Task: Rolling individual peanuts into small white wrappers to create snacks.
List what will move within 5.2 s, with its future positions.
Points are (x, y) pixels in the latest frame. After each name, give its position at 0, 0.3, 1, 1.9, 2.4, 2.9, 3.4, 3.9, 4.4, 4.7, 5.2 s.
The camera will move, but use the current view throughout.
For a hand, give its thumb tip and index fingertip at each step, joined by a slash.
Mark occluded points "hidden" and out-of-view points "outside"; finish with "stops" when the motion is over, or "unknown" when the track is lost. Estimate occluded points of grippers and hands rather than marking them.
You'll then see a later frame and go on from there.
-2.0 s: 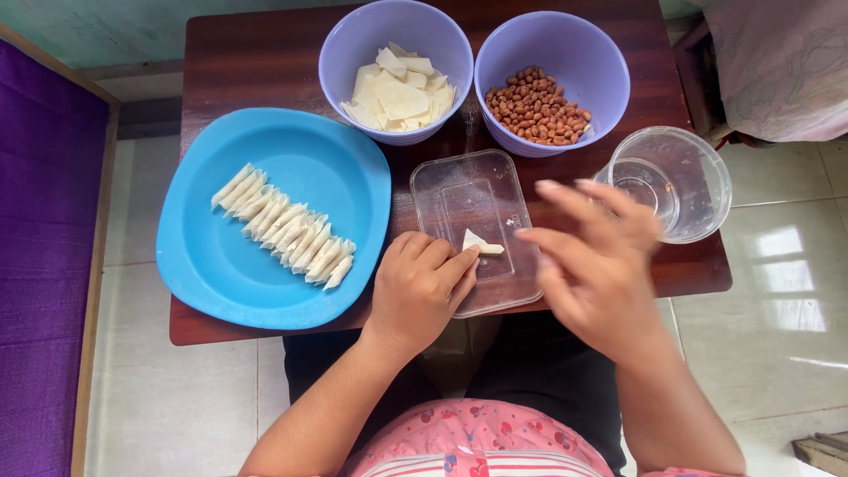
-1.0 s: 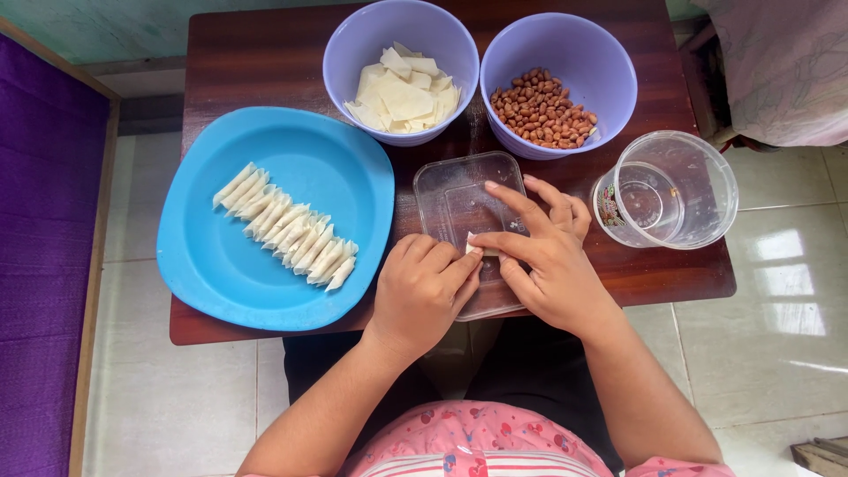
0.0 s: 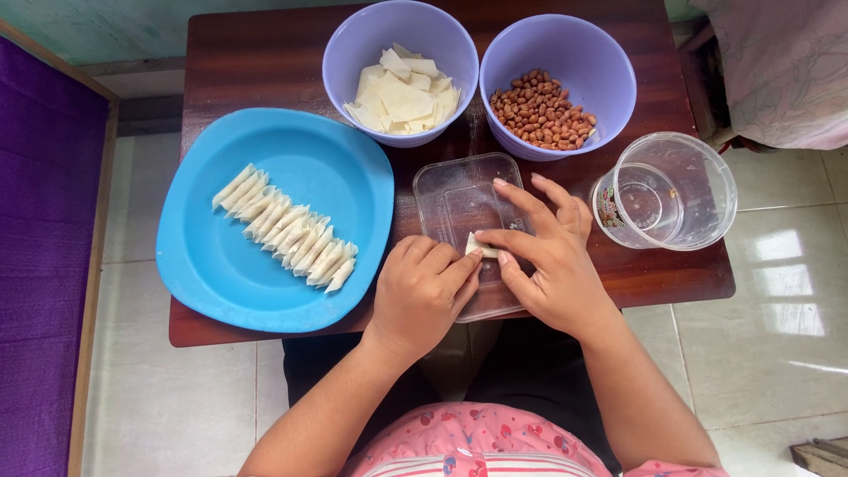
left hand: (475, 260)/(476, 258) (481, 264)/(474, 258) (473, 260)/(476, 260) (473, 262)/(478, 261) (478, 263)/(477, 262) (478, 262)/(477, 261) (479, 261)/(480, 253) (476, 257)/(472, 243) stops
right hand: (500, 256)/(476, 241) (502, 259)/(484, 235) (635, 211)/(638, 245) (633, 217)/(652, 245) (524, 260)/(487, 250) (508, 259)/(478, 254) (487, 259)/(485, 252) (485, 252)/(489, 252) stops

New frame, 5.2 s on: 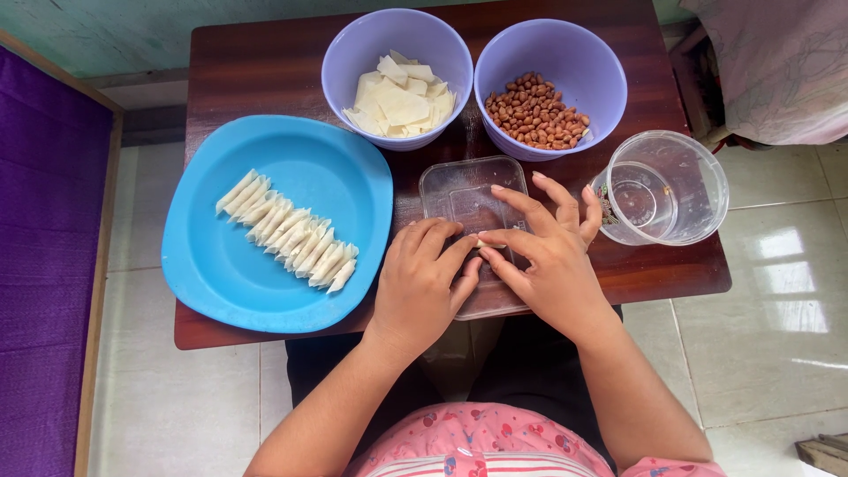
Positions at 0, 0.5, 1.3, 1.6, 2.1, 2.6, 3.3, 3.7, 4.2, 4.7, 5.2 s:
rolled white peanut wrapper: (481, 244) (483, 252) (490, 267) (500, 262) (500, 262) (498, 259) (438, 286) (257, 235) (247, 201) (246, 214) (246, 215)
left hand: (476, 253)/(474, 237) (480, 253)/(477, 237) (488, 273)/(489, 257) (487, 268)/(489, 253) (488, 268)/(489, 254) (486, 265)/(485, 255) (428, 293)/(426, 288) (260, 244)/(257, 242) (239, 200)/(246, 210) (236, 220)/(238, 216) (235, 222)/(236, 218)
right hand: (483, 247)/(483, 245) (487, 254)/(484, 256) (495, 269)/(488, 259) (494, 271)/(494, 255) (495, 268)/(493, 256) (493, 267)/(492, 255) (437, 296)/(431, 285) (256, 246)/(261, 235) (243, 204)/(245, 203) (254, 209)/(250, 207) (254, 210)/(249, 208)

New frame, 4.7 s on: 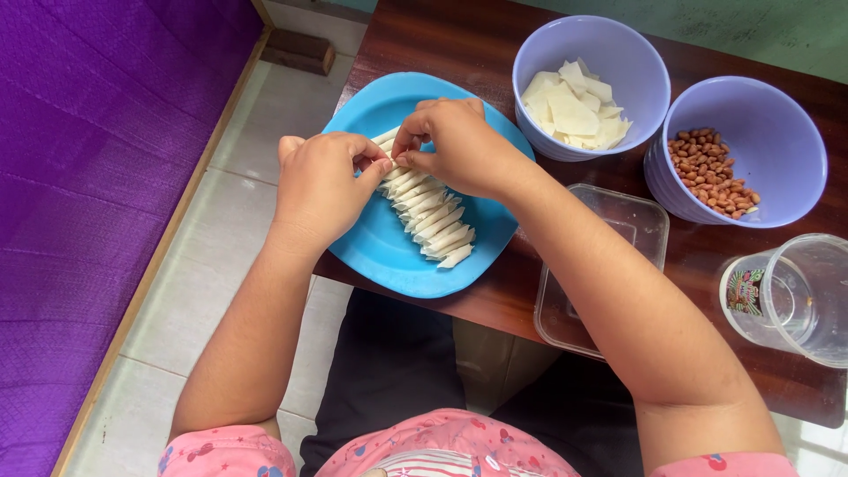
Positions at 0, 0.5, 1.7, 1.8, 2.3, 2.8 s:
flat white wrapper piece: hidden hidden hidden hidden (612, 90) (642, 289)
left hand: (384, 166)/(385, 162) (386, 167)/(386, 164) (516, 103)/(539, 112) (517, 106)/(544, 112) (605, 82)/(591, 88) (622, 296)/(652, 243)
right hand: (402, 161)/(398, 158) (401, 162)/(397, 159) (589, 120)/(601, 140) (579, 115)/(593, 146) (630, 82)/(615, 101) (664, 286)/(659, 246)

